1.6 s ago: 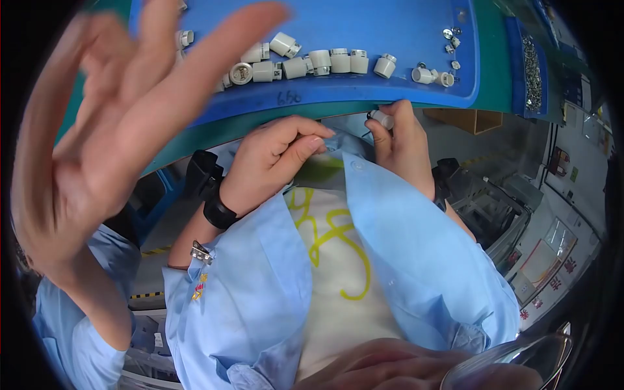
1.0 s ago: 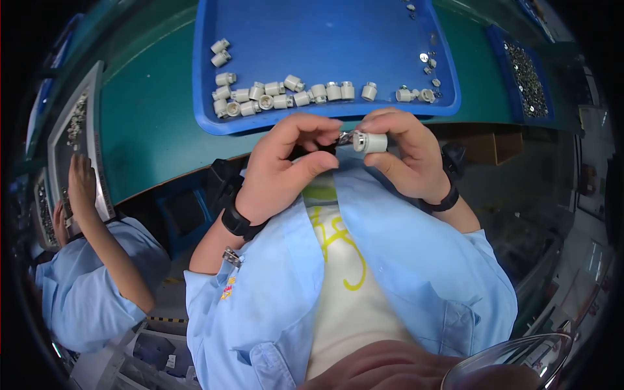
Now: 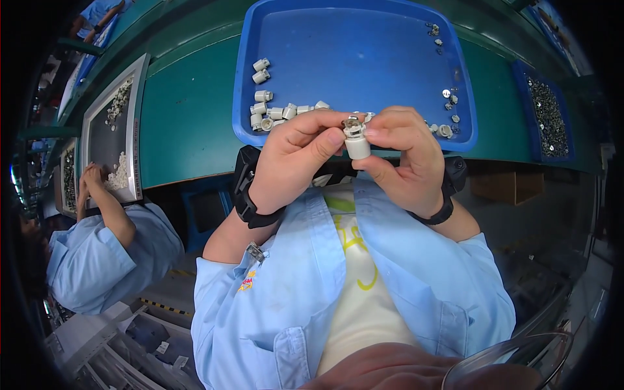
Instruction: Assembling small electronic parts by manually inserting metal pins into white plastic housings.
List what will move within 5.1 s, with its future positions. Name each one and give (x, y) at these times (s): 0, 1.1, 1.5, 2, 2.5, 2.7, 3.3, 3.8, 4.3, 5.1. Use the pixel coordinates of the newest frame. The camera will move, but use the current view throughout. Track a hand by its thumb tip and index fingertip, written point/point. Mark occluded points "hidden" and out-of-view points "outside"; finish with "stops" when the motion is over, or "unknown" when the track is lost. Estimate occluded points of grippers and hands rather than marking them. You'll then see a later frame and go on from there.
white ceramic socket with metal bracket: (357, 142) (352, 142) (362, 138) (375, 156) (384, 158) (374, 142) (370, 144) (364, 158) (340, 174) (323, 153)
left hand: (338, 136)/(355, 118) (350, 140)/(350, 98) (358, 135)/(351, 94) (366, 142)/(382, 114) (375, 146)/(387, 111) (365, 146)/(369, 99) (361, 145)/(360, 96) (355, 157)/(360, 127) (333, 170)/(338, 162) (314, 166)/(320, 163)
right hand: (354, 166)/(370, 138) (341, 165)/(353, 131) (353, 165)/(361, 118) (359, 171)/(378, 138) (368, 174)/(385, 139) (365, 169)/(376, 124) (363, 170)/(373, 122) (361, 180)/(364, 141) (339, 181)/(337, 161) (324, 160)/(324, 149)

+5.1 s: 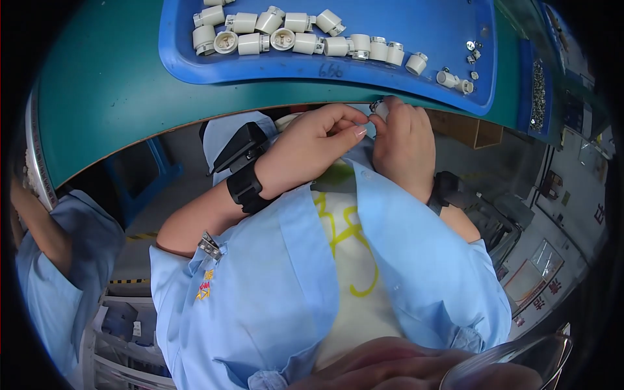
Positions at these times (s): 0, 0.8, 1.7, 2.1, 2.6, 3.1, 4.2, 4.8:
white ceramic socket with metal bracket: (380, 109) (344, 102) (368, 85) (474, 168) (580, 279) (599, 272) hidden hidden
left hand: (361, 134)/(363, 123) (337, 129)/(350, 113) (363, 102)/(369, 102) (449, 174)/(451, 145) (582, 292)/(590, 259) unknown
right hand: (378, 121)/(386, 102) (348, 113)/(348, 92) (366, 91)/(369, 71) (458, 185)/(475, 153) (554, 302)/(592, 274) unknown

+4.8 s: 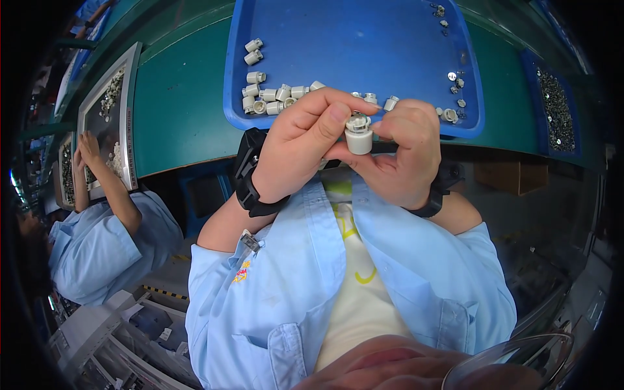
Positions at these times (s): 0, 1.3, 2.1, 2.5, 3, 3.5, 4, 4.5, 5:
white ceramic socket with metal bracket: (359, 136) (374, 148) (371, 146) (372, 152) (366, 160) (367, 154) (399, 116) outside outside
left hand: (340, 105)/(368, 109) (323, 148)/(329, 150) (332, 126)/(334, 130) (323, 130)/(327, 135) (316, 139)/(320, 144) (325, 138)/(329, 147) (320, 116)/(322, 124) outside outside
right hand: (331, 156)/(375, 127) (338, 142)/(342, 133) (334, 115)/(338, 109) (330, 128)/(336, 116) (319, 158)/(323, 133) (321, 170)/(338, 139) (359, 112)/(380, 84) outside unknown

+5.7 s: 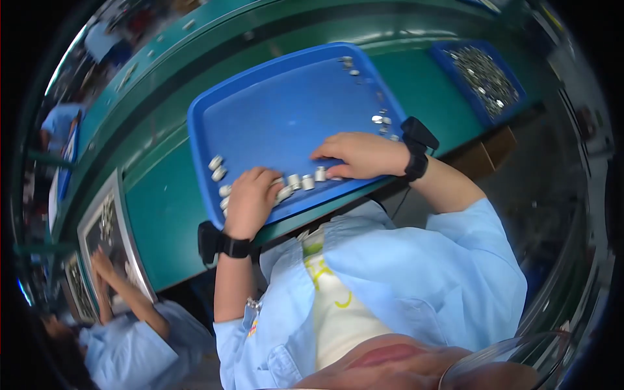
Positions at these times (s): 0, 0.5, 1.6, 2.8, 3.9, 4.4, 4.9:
blue tray of small metal parts: (482, 80) (498, 82) (404, 56) (100, 206) (58, 220) stops
left hand: (279, 189)/(278, 177) (340, 163)/(337, 155) (279, 201)/(274, 193) (113, 331)/(111, 318) (144, 315)/(144, 301) (143, 318)/(142, 308) (114, 332)/(104, 326)
right hand: (333, 175)/(321, 159) (491, 98)/(501, 95) (509, 143)/(499, 100) (63, 291)/(59, 273) unknown

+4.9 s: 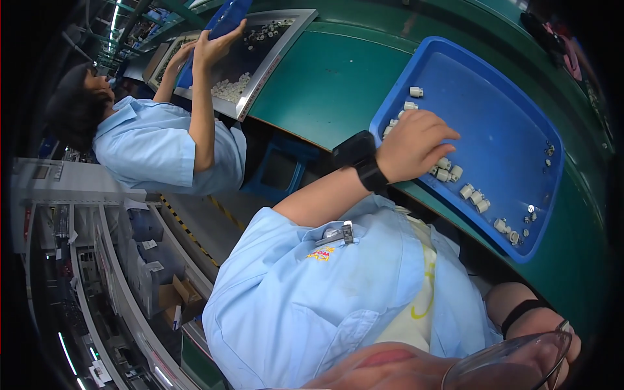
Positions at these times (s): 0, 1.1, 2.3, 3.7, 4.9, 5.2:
left hand: (445, 148)/(451, 137) (344, 118)/(342, 116) (408, 182)/(413, 175) (366, 89)/(370, 84) (378, 85)/(381, 85) (378, 95)/(380, 93)
right hand: outside/(528, 383) (482, 100)/(483, 96) (512, 183)/(511, 185) (456, 134)/(454, 133) (464, 135)/(464, 135) (466, 143)/(465, 143)

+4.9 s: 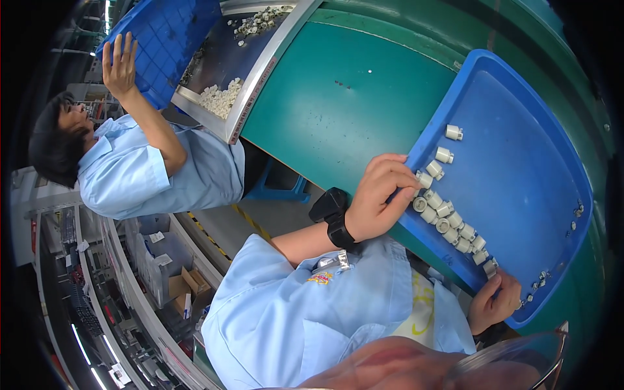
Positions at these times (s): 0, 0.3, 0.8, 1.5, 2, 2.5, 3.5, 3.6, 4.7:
white ceramic socket: (445, 155) (445, 155) (445, 155) (494, 175) hidden hidden (464, 255) (465, 255) (461, 249)
small white insert with metal contact: (573, 225) (573, 225) (573, 225) (573, 225) (569, 221) (496, 252) (487, 260) stops
left hand: (411, 186)/(416, 186) (408, 207)/(412, 204) (441, 235)/(444, 235) (520, 254)/(524, 242) (497, 298)/(508, 287) (497, 312)/(498, 308) (491, 311)/(493, 303) stops
right hand: (501, 275)/(501, 271) (497, 292)/(497, 289) (517, 313)/(517, 309) (574, 294)/(578, 286) (566, 274)/(570, 265) (495, 314)/(506, 306) (499, 311)/(501, 304) (499, 311)/(501, 304) (501, 316)/(503, 308)

